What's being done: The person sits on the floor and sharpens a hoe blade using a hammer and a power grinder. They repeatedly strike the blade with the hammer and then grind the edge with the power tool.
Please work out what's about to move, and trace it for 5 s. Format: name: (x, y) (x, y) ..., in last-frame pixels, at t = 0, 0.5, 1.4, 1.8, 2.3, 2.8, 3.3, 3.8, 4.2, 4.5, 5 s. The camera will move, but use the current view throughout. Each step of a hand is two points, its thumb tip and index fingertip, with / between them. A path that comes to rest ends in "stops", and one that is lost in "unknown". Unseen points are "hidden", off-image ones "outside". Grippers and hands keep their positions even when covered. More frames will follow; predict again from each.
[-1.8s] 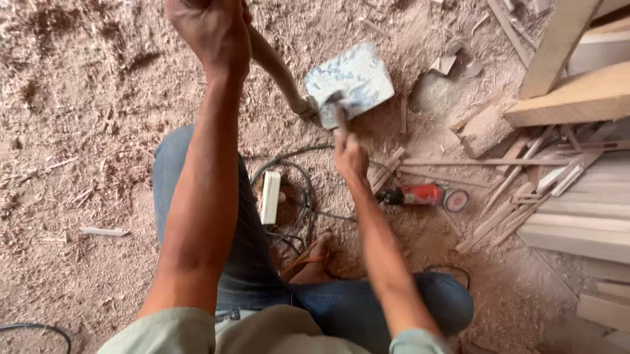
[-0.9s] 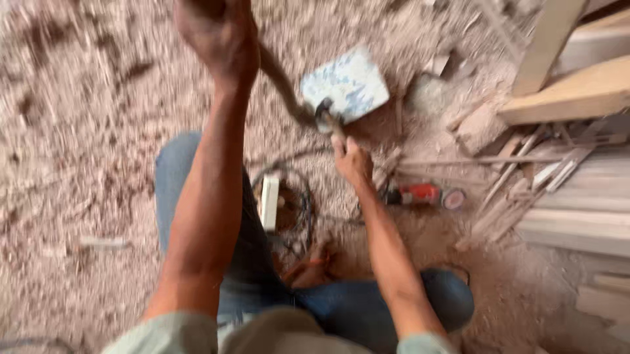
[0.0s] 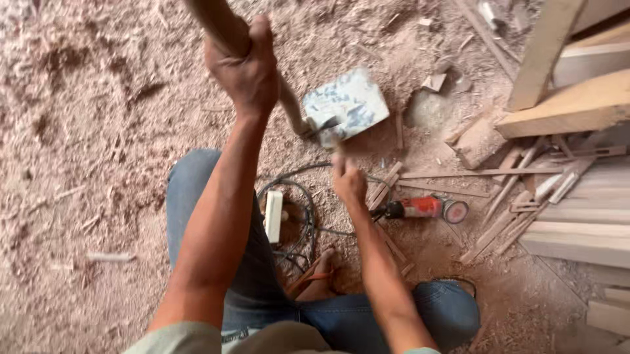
hoe with wooden handle: (285, 94) (289, 84) (296, 83) (300, 88) (295, 85) (298, 85) (321, 72) (324, 67) (318, 64) (314, 67) (322, 63)
hammer with wooden handle: (336, 144) (335, 128) (336, 130) (361, 124) (362, 113) (335, 128) (341, 119) (343, 122) (325, 130) (331, 128) (330, 130)
left hand: (262, 16)/(254, 33) (283, 14)/(275, 27) (300, 23)/(290, 22) (297, 22)/(287, 28) (282, 9)/(272, 24) (305, 22)/(296, 34) (342, 64)/(327, 49) (347, 54)/(333, 39) (346, 49)/(330, 29) (345, 47)/(330, 34) (351, 48)/(335, 42)
right hand: (340, 151)/(340, 162) (343, 140)/(345, 155) (341, 138)/(341, 153) (352, 136)/(355, 140) (352, 137)/(356, 137) (343, 139)/(343, 149) (331, 131)/(326, 138) (328, 134)/(327, 143) (325, 134)/(324, 144) (331, 132)/(333, 141) (329, 129)/(333, 132)

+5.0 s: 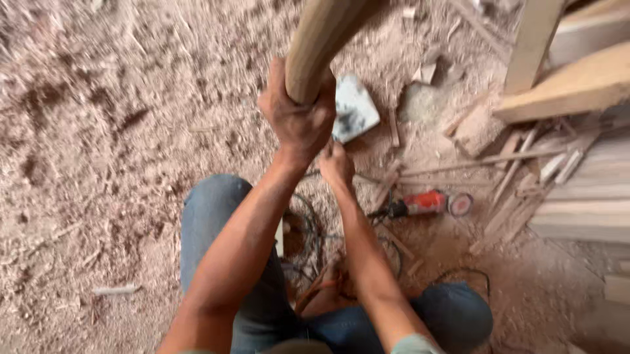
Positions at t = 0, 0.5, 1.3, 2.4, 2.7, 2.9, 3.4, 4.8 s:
hoe with wooden handle: (305, 84) (306, 82) (315, 89) (328, 87) (332, 88) (336, 89) (363, 102) (414, 125)
hammer with wooden handle: (332, 138) hidden hidden (350, 117) (350, 118) hidden hidden (360, 172)
left hand: (332, 65)/(315, 61) (332, 67)/(314, 65) (341, 74)/(324, 65) (347, 79)/(331, 68) (353, 81)/(335, 68) (354, 81)/(336, 67) (384, 101)/(371, 87) (430, 130)/(426, 118)
right hand: (330, 138)/(335, 140) (329, 137)/(333, 144) (328, 137)/(327, 144) (323, 140)/(320, 154) (322, 144)/(323, 152) (326, 142)/(330, 146) (326, 149)/(331, 149) (330, 169)/(328, 176)

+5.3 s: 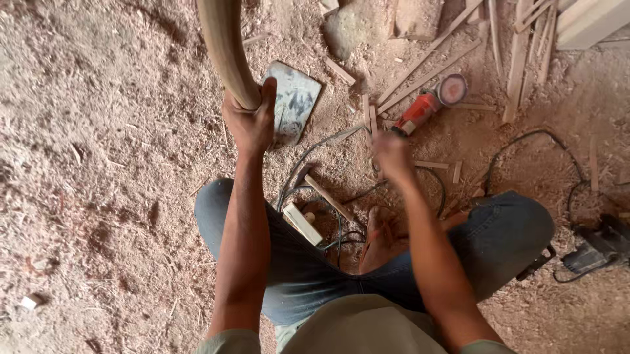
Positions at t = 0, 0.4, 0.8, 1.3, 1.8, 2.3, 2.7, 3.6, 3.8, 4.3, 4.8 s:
hoe with wooden handle: (246, 93) (245, 94) (245, 94) (245, 94) (245, 94) (245, 94) (245, 94) (254, 87) (289, 74) (299, 96) (295, 79)
red angle grinder: (422, 109) (421, 107) (428, 91) (442, 122) (377, 128) (375, 128) (383, 125) (422, 103) (400, 88) (394, 91) (398, 97)
left hand: (272, 81)/(262, 90) (273, 144)/(240, 138) (357, 168)/(354, 163) (434, 200)/(434, 174) (368, 171)/(348, 160) (350, 181)/(345, 173) (305, 144)/(293, 141) (288, 72)/(283, 90) (297, 54)/(291, 54) (277, 54)/(281, 80) (301, 30)/(294, 31)
right hand: (380, 141)/(377, 151) (394, 113)/(411, 119) (410, 105)/(415, 99) (446, 156)/(414, 125) (393, 87)/(384, 95) (388, 85)/(384, 91) (394, 85)/(401, 84) (404, 84)/(451, 59) (380, 88)/(408, 54) (379, 97)/(392, 59) (388, 106)/(387, 72)

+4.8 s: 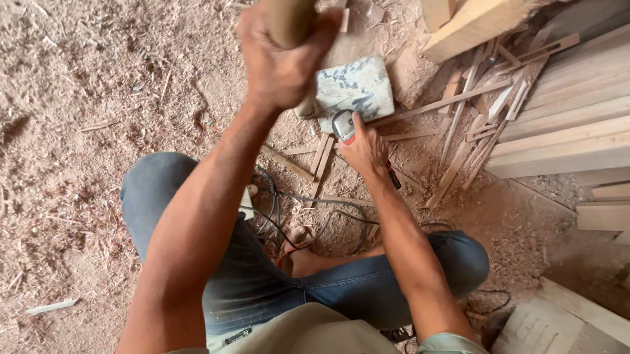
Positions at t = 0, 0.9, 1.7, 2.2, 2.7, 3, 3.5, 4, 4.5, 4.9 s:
hoe with wooden handle: (300, 64) (310, 24) (311, 26) (314, 27) (315, 24) (306, 25) (307, 23) (309, 23) (310, 27) (309, 28)
red angle grinder: (354, 140) (359, 136) (365, 136) (363, 141) (378, 131) (359, 146) (352, 146) (357, 146) (365, 143) (359, 147)
left hand: (335, 20)/(327, 16) (356, 20)/(344, 2) (361, 18)/(348, 9) (363, 24)/(350, 14) (368, 22)/(352, 2) (363, 20)/outside (360, 22)/outside (364, 24)/outside stops
right hand: (344, 142)/(357, 112) (346, 137)/(359, 113) (354, 135)/(370, 115) (352, 140)/(365, 129) (362, 132)/(378, 127) (349, 143)/(362, 132) (344, 144)/(357, 140) (347, 143)/(361, 142) (349, 145)/(365, 140) (346, 148)/(363, 140)

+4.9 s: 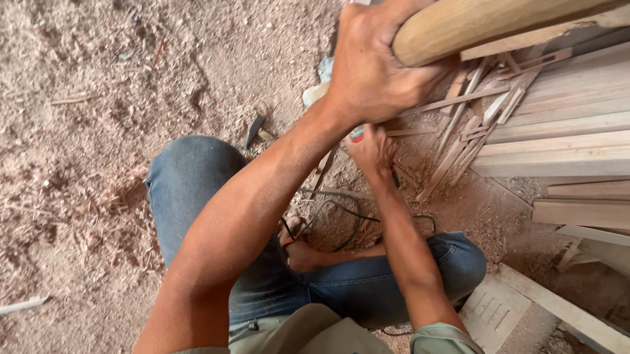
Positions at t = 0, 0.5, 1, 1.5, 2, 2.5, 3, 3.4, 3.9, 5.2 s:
hoe with wooden handle: (409, 47) (416, 52) (417, 55) (408, 56) (410, 57) (411, 63) (395, 51) (369, 46) (359, 56) (420, 63)
red angle grinder: (359, 138) (359, 137) (357, 139) (381, 134) (351, 149) (346, 152) (350, 137) (356, 112) (358, 117) hidden
left hand: (462, 53)/outside (467, 59)/(464, 12) (474, 62)/(464, 29) (454, 55)/(446, 42) (456, 57)/(459, 22) (462, 59)/(448, 53) (431, 60)/(424, 33) (397, 60)/(383, 17) (386, 68)/(372, 38) (459, 70)/(446, 58)
right hand: (347, 138)/(363, 131) (347, 136)/(359, 138) (355, 133)/(363, 140) (370, 132)/(389, 117) (341, 146)/(361, 121) (338, 148)/(354, 128) (340, 135)/(357, 119) (309, 103)/(322, 82) (333, 133)/(349, 109) (351, 118)/(364, 112)

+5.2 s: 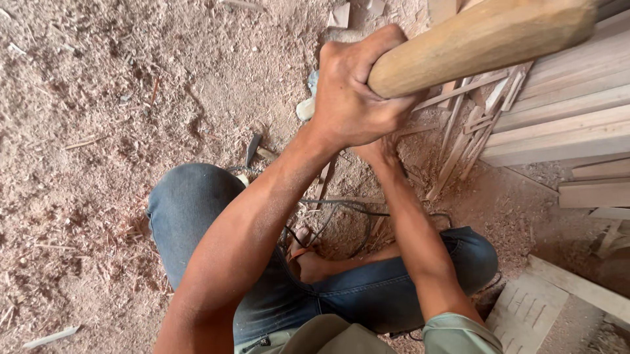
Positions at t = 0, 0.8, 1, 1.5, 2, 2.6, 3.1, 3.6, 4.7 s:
hoe with wooden handle: (387, 79) (393, 82) (391, 84) (390, 84) (387, 90) (395, 109) (358, 118) (407, 147) (405, 147)
red angle grinder: hidden (379, 156) (397, 152) (383, 161) (372, 137) (363, 133) (365, 136) (371, 129) (364, 124)
left hand: (428, 79)/(412, 70) (435, 84)/(417, 72) (435, 84)/(416, 74) (437, 87)/(413, 73) (424, 93)/(406, 84) (414, 126)/(393, 82) (370, 113)/(390, 119) (410, 126)/(411, 139) (400, 120)/(397, 139)
right hand: (350, 126)/(363, 117) (345, 132)/(355, 120) (360, 122)/(371, 110) (352, 139)/(361, 125) (361, 135)/(379, 113) (354, 133)/(382, 107) (361, 138)/(389, 111) (356, 128)/(386, 109) (353, 126)/(381, 104)

